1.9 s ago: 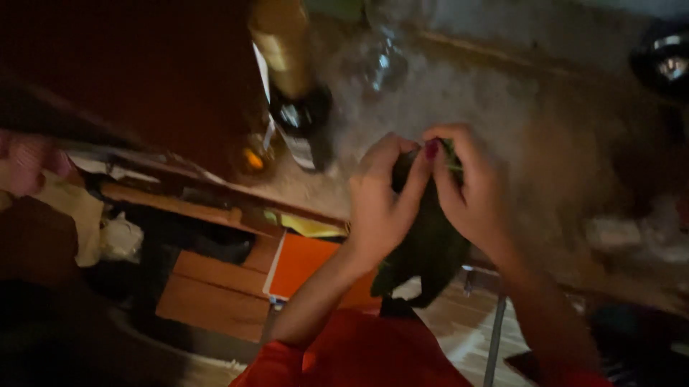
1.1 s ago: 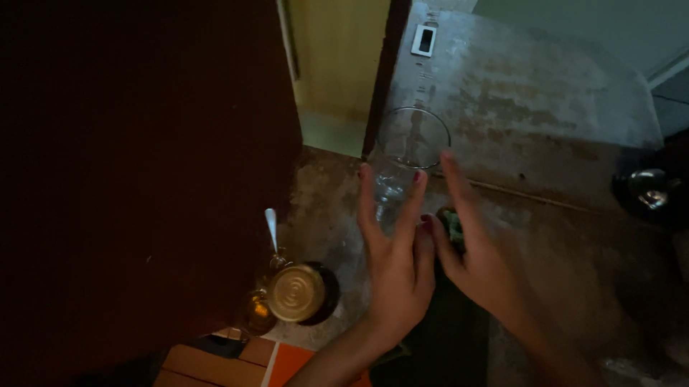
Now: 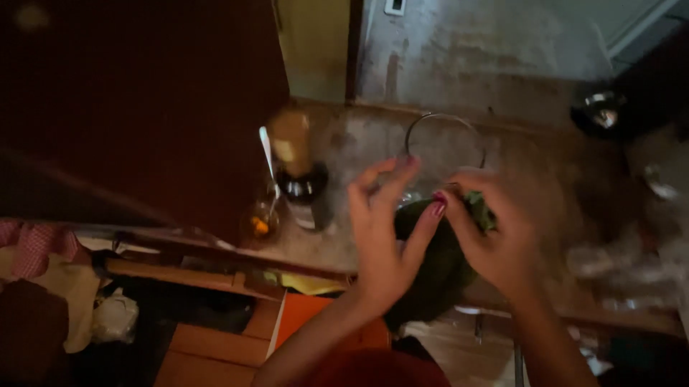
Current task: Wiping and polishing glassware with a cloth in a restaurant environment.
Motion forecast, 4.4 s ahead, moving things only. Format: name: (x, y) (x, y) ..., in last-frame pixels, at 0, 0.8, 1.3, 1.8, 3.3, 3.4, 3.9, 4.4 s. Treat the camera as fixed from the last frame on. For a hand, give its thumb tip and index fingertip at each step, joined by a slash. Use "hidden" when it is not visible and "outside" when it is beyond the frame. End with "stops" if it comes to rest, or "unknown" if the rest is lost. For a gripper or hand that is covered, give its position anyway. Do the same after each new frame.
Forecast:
clear stemmed hurricane glass: (434, 167) (441, 249) (394, 279) (400, 315) (167, 326) (160, 323) (164, 346) (185, 324)
green cloth: (439, 253) (468, 319) (444, 332) (437, 355) (210, 311) (201, 316) (225, 316) (229, 327)
left hand: (434, 205)/(410, 162) (450, 288)/(424, 216) (397, 301)/(370, 262) (418, 328)/(388, 294) (211, 341)/(171, 291) (199, 337)/(172, 290) (197, 373)/(175, 304) (179, 352)/(162, 306)
right hand: (446, 196)/(454, 179) (474, 289)/(504, 271) (457, 329)/(507, 295) (442, 332)/(443, 297) (219, 336)/(227, 290) (211, 332)/(209, 297) (238, 318)/(245, 287) (240, 304)/(231, 290)

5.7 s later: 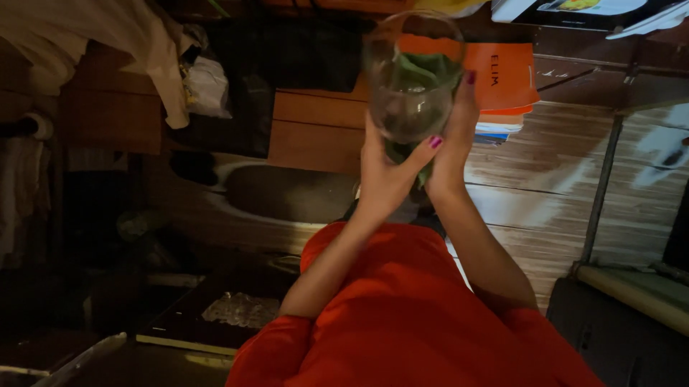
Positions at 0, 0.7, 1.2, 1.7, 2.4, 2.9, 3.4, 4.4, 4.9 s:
clear stemmed hurricane glass: (412, 86) (375, 62) (378, 67) (359, 68) (365, 54) (385, 76) (385, 76) (417, 110) (402, 127)
green cloth: (422, 97) (406, 153) (416, 147) (422, 131) (409, 145) (398, 171) (413, 151) (438, 131) (457, 137)
left hand: (436, 141)/(398, 96) (397, 112)/(373, 71) (406, 123)/(385, 84) (395, 114)/(380, 84) (390, 120)/(393, 122) (398, 137)/(400, 112) (403, 126)/(399, 120) (417, 161)/(387, 73) (421, 160)/(399, 90)
right hand: (471, 81)/(439, 66) (403, 132)/(412, 91) (414, 117)/(419, 98) (420, 128)/(434, 98) (411, 136)/(416, 106) (409, 140)/(403, 135) (396, 154)/(412, 120) (415, 159)/(437, 88) (467, 130)/(475, 69)

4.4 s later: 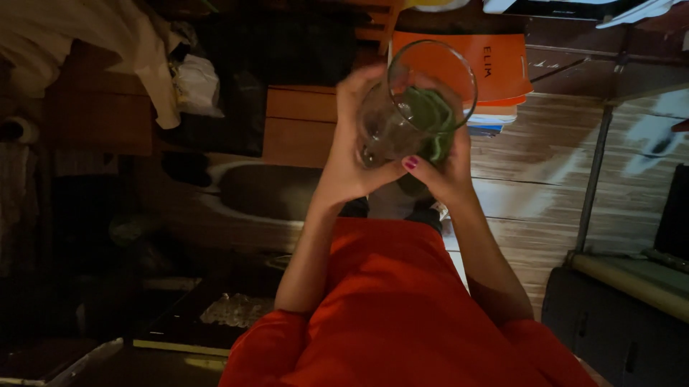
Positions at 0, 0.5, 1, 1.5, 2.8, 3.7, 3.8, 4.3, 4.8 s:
clear stemmed hurricane glass: (409, 108) (394, 125) (402, 135) (394, 124) (378, 146) (378, 140) (378, 142) (374, 135) (368, 139)
green cloth: (431, 129) (450, 136) (418, 134) (434, 125) (459, 88) (414, 113) (411, 113) (398, 114) (411, 110)
left hand: (409, 160)/(379, 70) (414, 158)/(390, 88) (418, 162)/(408, 99) (423, 151)/(394, 110) (409, 157)/(393, 92) (415, 160)/(392, 72) (419, 154)/(403, 78) (396, 156)/(375, 85) (398, 158)/(359, 83)
right hand: (407, 157)/(430, 85) (460, 128)/(467, 66) (403, 144)/(404, 135) (462, 131)/(467, 68) (397, 164)/(393, 144) (421, 144)/(406, 122) (420, 156)/(399, 131) (412, 121)/(423, 47) (414, 148)/(387, 120)

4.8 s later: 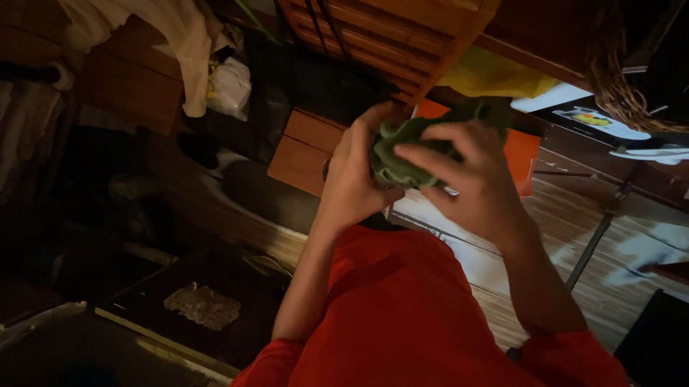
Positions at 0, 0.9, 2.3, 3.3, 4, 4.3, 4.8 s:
clear stemmed hurricane glass: (379, 161) (372, 160) (374, 165) (368, 170) (362, 151) stops
green cloth: (425, 145) (403, 152) (385, 164) (388, 169) (397, 154) (410, 156) (450, 160)
left hand: (401, 186)/(385, 109) (400, 177)/(387, 114) (396, 188)/(388, 122) (391, 193)/(381, 132) (390, 155)/(377, 111) (395, 166)/(370, 107) (391, 163)/(377, 120)
right hand: (418, 180)/(401, 149) (420, 168)/(407, 143) (397, 167)/(381, 154) (402, 179)/(379, 161) (382, 136)/(393, 125) (408, 144)/(422, 120) (381, 154)/(384, 155)

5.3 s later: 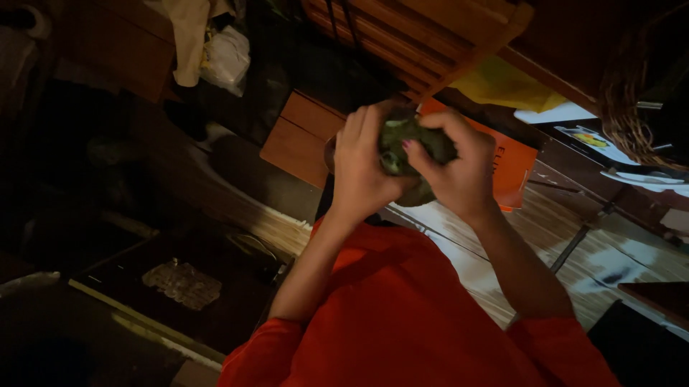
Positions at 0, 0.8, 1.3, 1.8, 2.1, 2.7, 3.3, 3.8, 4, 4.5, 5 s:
clear stemmed hurricane glass: (379, 148) (384, 154) (380, 152) (368, 146) (356, 128) (319, 107) (366, 85) (475, 2) outside outside outside
green cloth: (412, 153) (406, 162) (419, 161) (411, 144) (379, 130) (394, 120) (410, 101) (419, 132) (455, 101) outside outside
left hand: (411, 166)/(400, 106) (411, 163)/(417, 117) (402, 170)/(407, 114) (396, 168)/(384, 106) (381, 146)/(376, 90) (337, 136)/(324, 57) (386, 119)/(380, 34) (529, 20)/outside outside outside outside
right hand: (412, 141)/(424, 126) (400, 162)/(403, 136) (401, 169)/(418, 121) (428, 157)/(438, 113) (370, 135)/(395, 94) (425, 122)/(453, 99) (379, 116)/(421, 30) (444, 78)/outside (484, 31)/outside outside outside

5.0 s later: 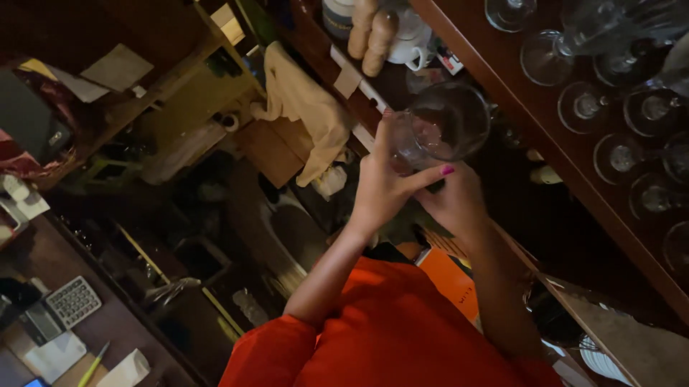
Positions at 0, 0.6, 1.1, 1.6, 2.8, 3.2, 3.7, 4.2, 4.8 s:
clear stemmed hurricane glass: (439, 127) (426, 118) outside outside outside outside outside outside outside
green cloth: (428, 188) (403, 180) (299, 16) outside outside outside outside outside outside
left hand: (441, 169)/(393, 112) (440, 158)/(387, 95) outside outside outside outside outside outside outside
right hand: (407, 181)/(413, 154) (402, 144)/(408, 117) outside outside outside outside outside outside outside

